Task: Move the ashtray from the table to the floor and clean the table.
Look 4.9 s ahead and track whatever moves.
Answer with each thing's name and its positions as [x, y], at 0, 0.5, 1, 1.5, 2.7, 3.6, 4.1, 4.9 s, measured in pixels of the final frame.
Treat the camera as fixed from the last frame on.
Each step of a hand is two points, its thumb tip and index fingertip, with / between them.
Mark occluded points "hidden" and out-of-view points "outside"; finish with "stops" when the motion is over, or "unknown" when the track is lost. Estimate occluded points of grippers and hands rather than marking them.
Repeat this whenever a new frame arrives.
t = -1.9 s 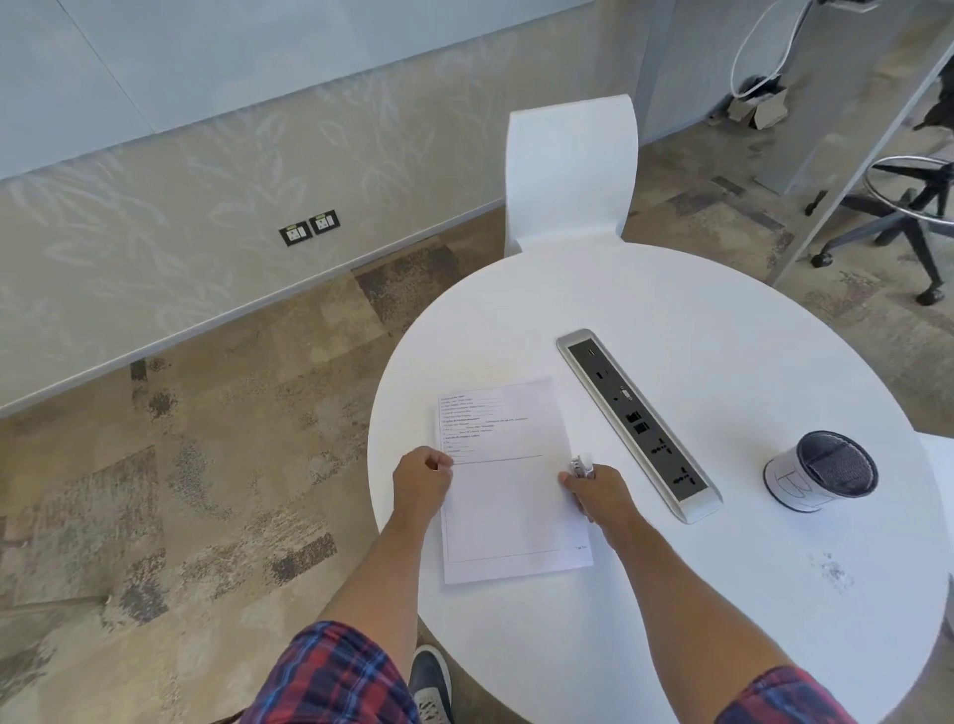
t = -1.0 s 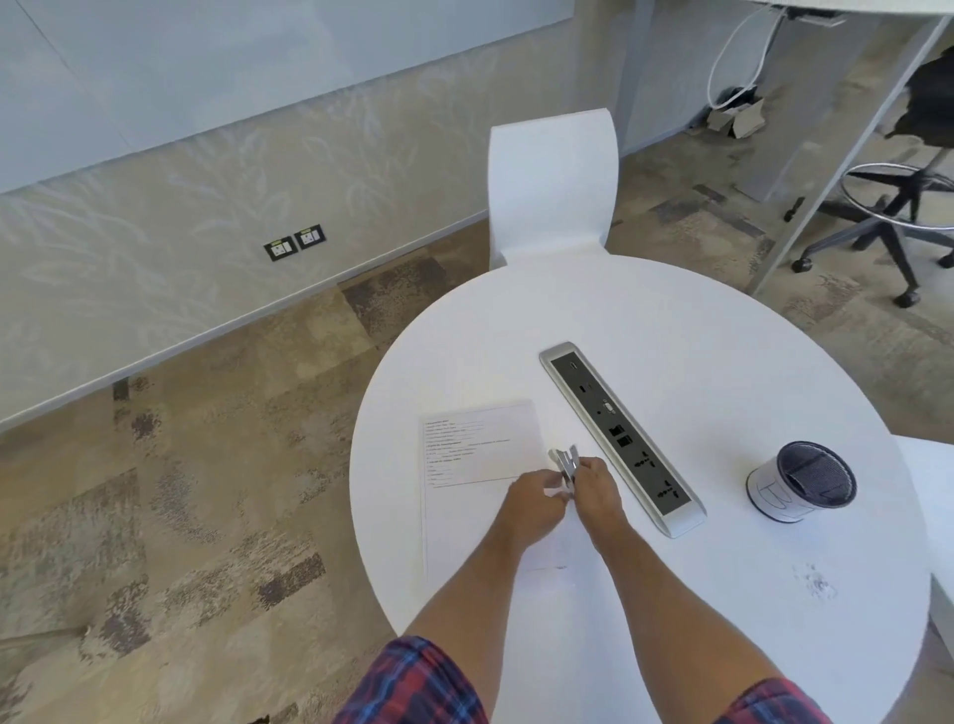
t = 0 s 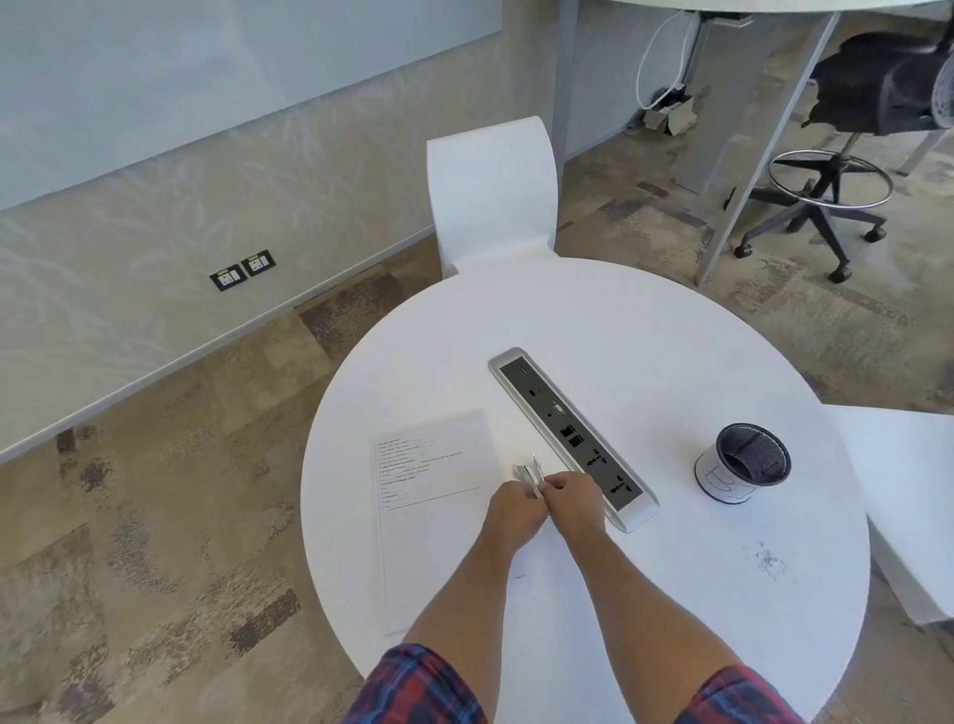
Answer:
black and white cylindrical tin (ashtray): [742, 463] [742, 463] [742, 463] [741, 463] [927, 570] [888, 675] [860, 665] [849, 656]
left hand: [537, 510]/[536, 518] [570, 483]/[570, 466] [690, 498]/[691, 471] [724, 487]/[735, 451] [896, 556]/[925, 526] [751, 603]/[748, 528] [784, 619]/[812, 567] [852, 682]/[876, 621]
right hand: [550, 497]/[556, 508] [589, 483]/[581, 490] [729, 511]/[724, 504] [797, 508]/[795, 469] outside outside/[947, 717] [921, 712]/[909, 696] [899, 692]/[874, 676]

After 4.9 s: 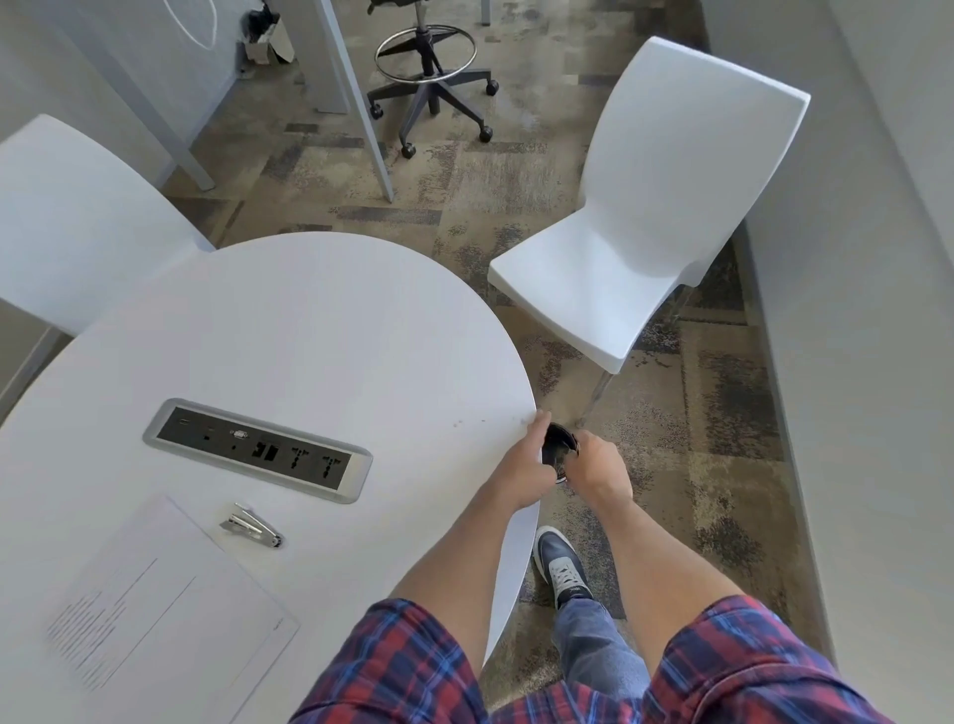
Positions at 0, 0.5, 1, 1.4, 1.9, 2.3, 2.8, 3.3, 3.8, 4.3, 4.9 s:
black and white cylindrical tin (ashtray): [559, 451] [562, 455] [561, 446] [570, 440] [567, 439] [563, 444] [576, 450] [608, 411] [587, 400] [573, 472] [579, 466]
small pile of loose staples: hidden [561, 462] [560, 453] [562, 450] [565, 446] [561, 451] [575, 460] [610, 414] [586, 409] [573, 479] [576, 471]
left hand: [539, 485]/[544, 423] [500, 447]/[510, 402] [471, 447]/[455, 400] [552, 446]/[557, 404] [487, 444]/[467, 406] [530, 475]/[515, 442] [563, 442]/[563, 412] [507, 405]/[516, 382] [513, 461]/[514, 425] [515, 515]/[527, 467] [541, 466]/[564, 419]
right hand: [580, 458]/[569, 456] [589, 464]/[577, 452] [590, 454]/[581, 450] [589, 446]/[582, 449] [597, 448]/[588, 444] [590, 451]/[584, 452] [597, 458]/[582, 451] [646, 405]/[637, 416] [623, 388]/[616, 397] [608, 470]/[604, 478] [612, 464]/[606, 471]

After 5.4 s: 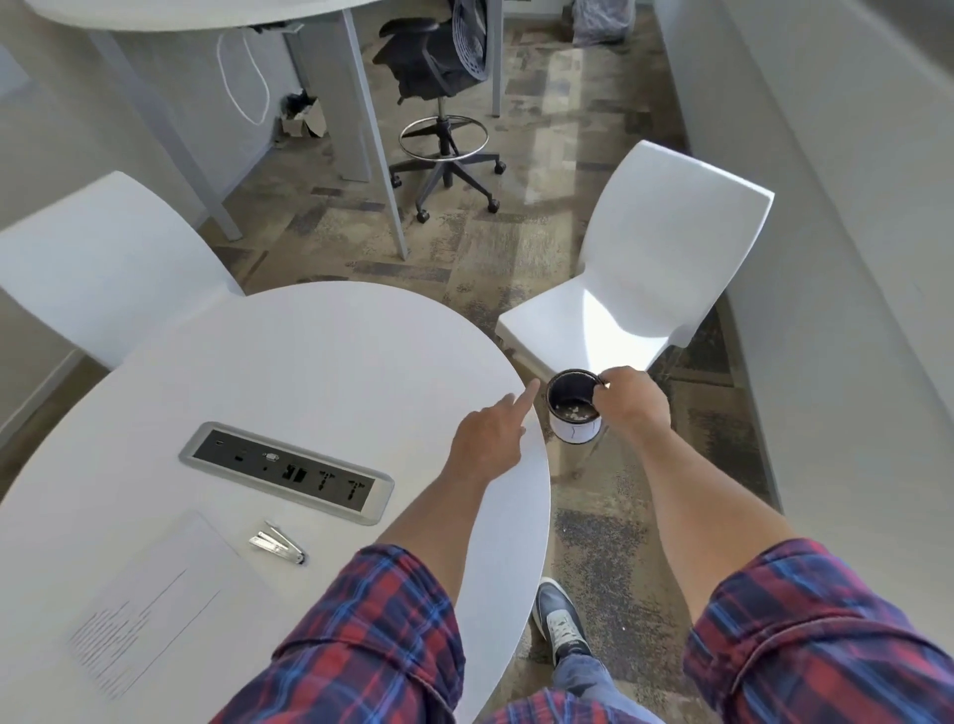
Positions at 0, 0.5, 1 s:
black and white cylindrical tin (ashtray): [575, 406] [471, 407] [413, 415]
small pile of loose staples: [574, 411] [472, 414] [413, 421]
left hand: [517, 426]/[530, 378] [441, 420]/[447, 418] [387, 434]/[397, 417]
right hand: [608, 395]/[598, 403] [499, 389]/[497, 403] [447, 409]/[445, 420]

